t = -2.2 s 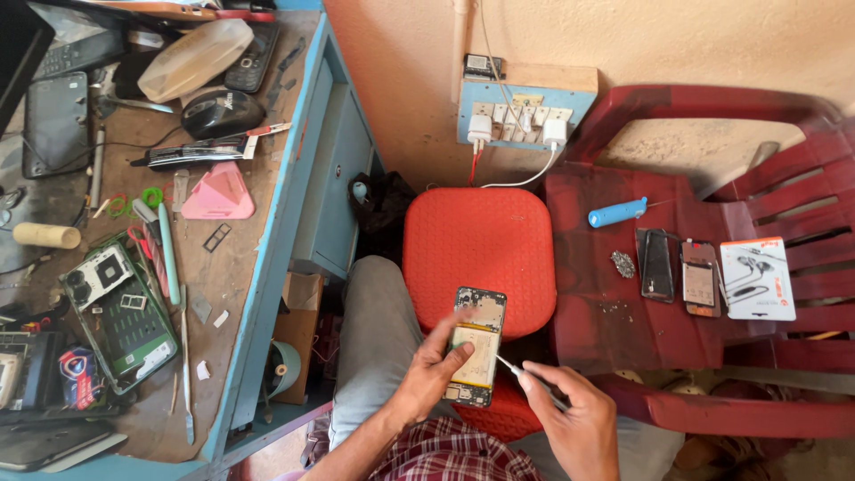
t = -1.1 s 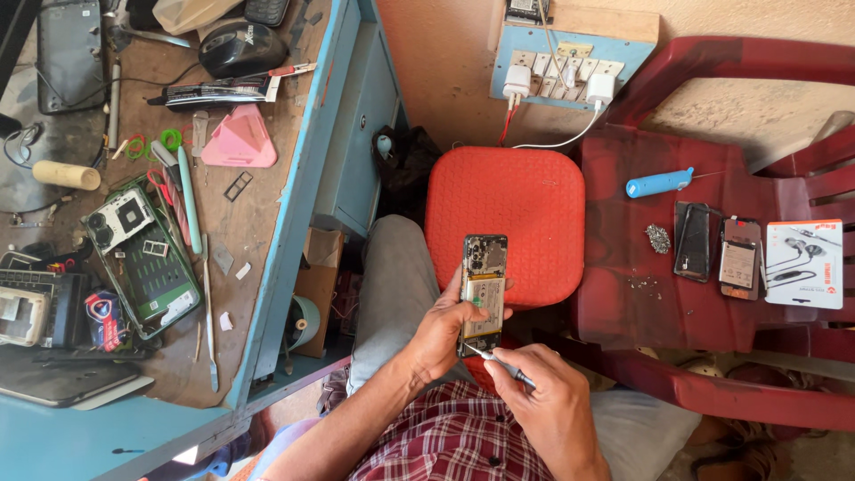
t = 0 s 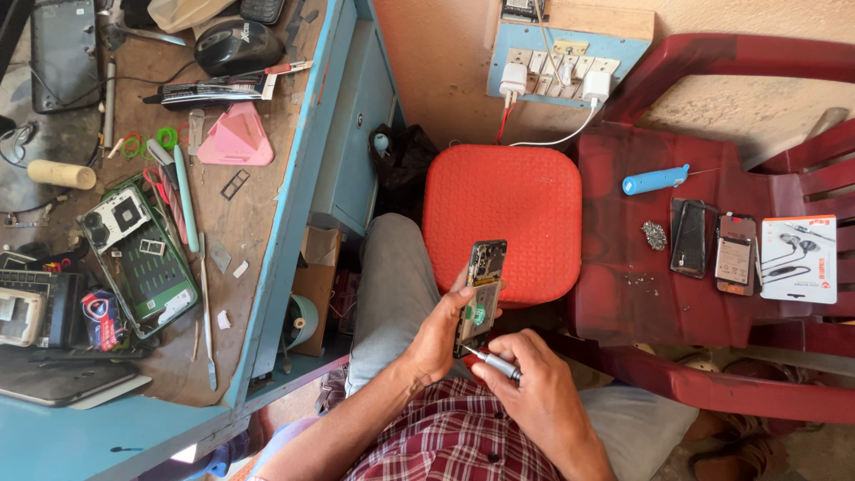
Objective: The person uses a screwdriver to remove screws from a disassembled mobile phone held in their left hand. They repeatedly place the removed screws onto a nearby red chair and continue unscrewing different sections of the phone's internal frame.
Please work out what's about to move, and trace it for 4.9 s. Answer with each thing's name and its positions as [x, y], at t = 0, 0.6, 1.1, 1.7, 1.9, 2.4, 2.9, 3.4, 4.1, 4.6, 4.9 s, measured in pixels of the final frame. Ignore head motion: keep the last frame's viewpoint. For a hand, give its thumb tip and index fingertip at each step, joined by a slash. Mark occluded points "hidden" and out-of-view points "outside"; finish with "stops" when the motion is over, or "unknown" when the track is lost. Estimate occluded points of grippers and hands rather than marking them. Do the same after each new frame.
opened smartphone with exposed battery: [481, 299] [482, 300] [482, 300] [483, 287] [483, 298] [484, 299] [471, 300] [444, 309] stops
slim pale precision screwdriver: [497, 363] [498, 365] [501, 365] [496, 361] [498, 360] [504, 359] [579, 330] [641, 298] [685, 275] [672, 275] [679, 270]
hollow black phone frame: [692, 238] [692, 238] [692, 238] [692, 238] [692, 238] [692, 238] [692, 238] [692, 238] [694, 233] [701, 238] [718, 240]
left hand: [468, 291]/[481, 260] [471, 291]/[482, 261] [474, 294]/[480, 260] [489, 307]/[482, 260] [487, 304]/[482, 264] [480, 293]/[487, 264] [462, 289]/[479, 273] [436, 295]/[454, 283] stops
right hand: [481, 366]/[496, 353] [477, 368]/[490, 357] [482, 366]/[498, 354] [482, 365]/[490, 356] [482, 351]/[492, 338] [490, 365]/[498, 348] [575, 334]/[574, 317] [668, 297]/[661, 301] [674, 286]/[676, 277] [676, 289]/[672, 275] [679, 282]/[675, 268]

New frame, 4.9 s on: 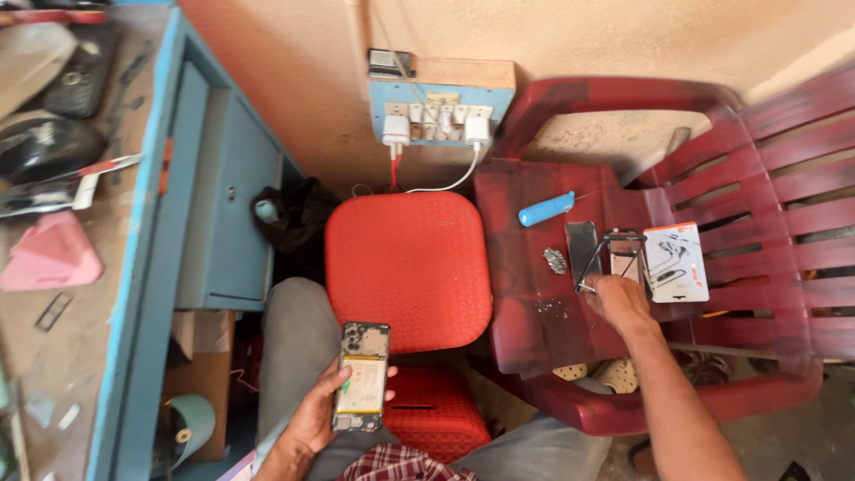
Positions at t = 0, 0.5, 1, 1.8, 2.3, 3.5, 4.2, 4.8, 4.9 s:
opened smartphone with exposed battery: [362, 377] [360, 382] [361, 380] [358, 377] [360, 378] [372, 357] [376, 357] [370, 365] [369, 364]
slim pale precision screwdriver: [589, 289] [439, 306] [509, 273] [588, 253] [582, 239] hidden hidden [439, 287] [427, 290]
hollow black phone frame: [612, 263] [436, 273] [419, 273] stops
black phone display panel: [584, 254] [584, 254] [584, 254] [584, 254] [584, 254] [583, 259] [519, 255] [400, 283] [386, 283]
left hand: [347, 366]/[371, 347] [344, 368]/[371, 345] [345, 369]/[371, 346] [354, 365]/[371, 351] [357, 363]/[373, 351] [370, 345]/[383, 336] [376, 347]/[387, 332] [370, 353]/[381, 336] [368, 353]/[379, 335]
right hand: [591, 300]/[586, 286] [448, 316]/[447, 305] [498, 279]/[502, 268] [584, 259]/[588, 256] [568, 249]/[576, 243] [576, 278]/[608, 272] [535, 273]/[541, 264] [417, 292]/[423, 296] [405, 295]/[414, 298]

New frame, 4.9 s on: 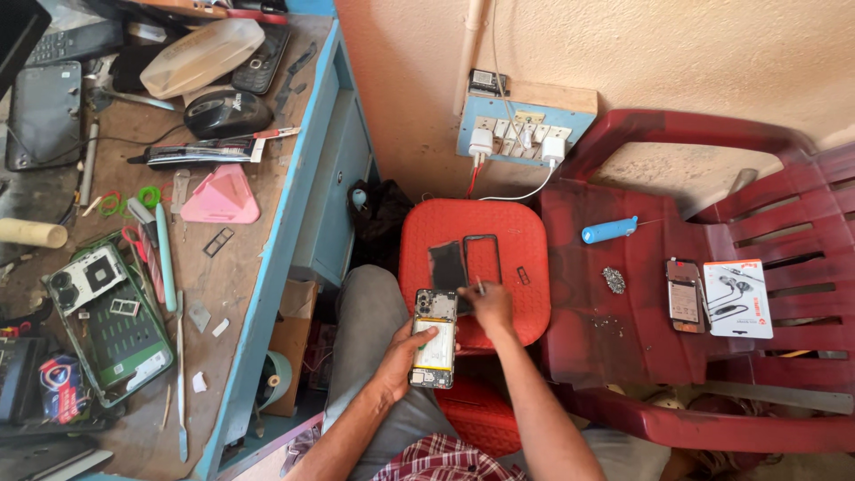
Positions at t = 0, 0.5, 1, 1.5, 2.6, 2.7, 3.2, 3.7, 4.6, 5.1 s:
opened smartphone with exposed battery: [433, 339] [433, 337] [442, 318] stops
slim pale precision screwdriver: [481, 287] [549, 308] [665, 306] [619, 280] [641, 303] [642, 303] [651, 305] [639, 302] [642, 308] [634, 305]
left hand: [435, 328]/[443, 316] [436, 326]/[444, 314] [446, 307]/[452, 298] [450, 307]/[458, 298] stops
right hand: [461, 289]/[467, 294] [532, 306]/[536, 310] [645, 310]/[644, 311] [604, 286]/[620, 281] [621, 306]/[622, 307] [623, 307]/[624, 306] [641, 315]/[631, 307] [625, 309]/[634, 311] [631, 313]/[631, 312] [625, 307]/[639, 310]

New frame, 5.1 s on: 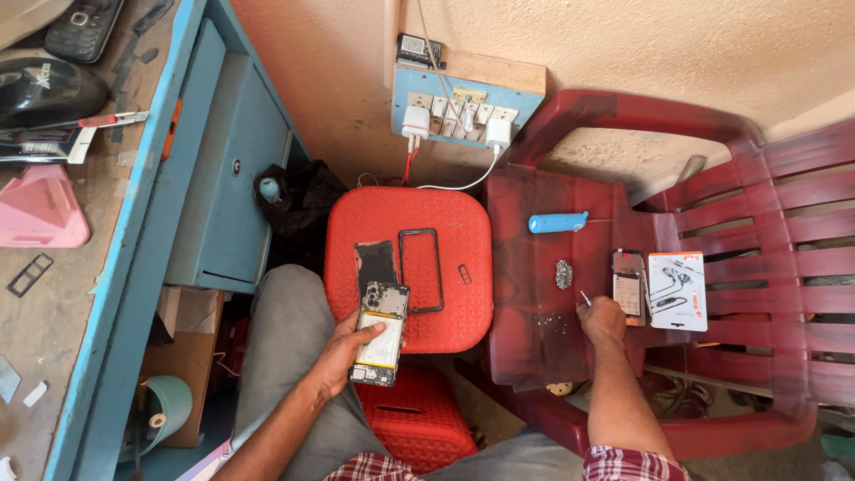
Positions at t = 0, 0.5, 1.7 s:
opened smartphone with exposed battery: [379, 334] [380, 336] [404, 386]
slim pale precision screwdriver: [586, 301] [624, 272] [457, 399]
left hand: [383, 322]/[392, 313] [385, 327]/[371, 291] [397, 374]/[413, 373]
right hand: [577, 303]/[591, 306] [604, 273]/[603, 277] [451, 413]/[454, 377]

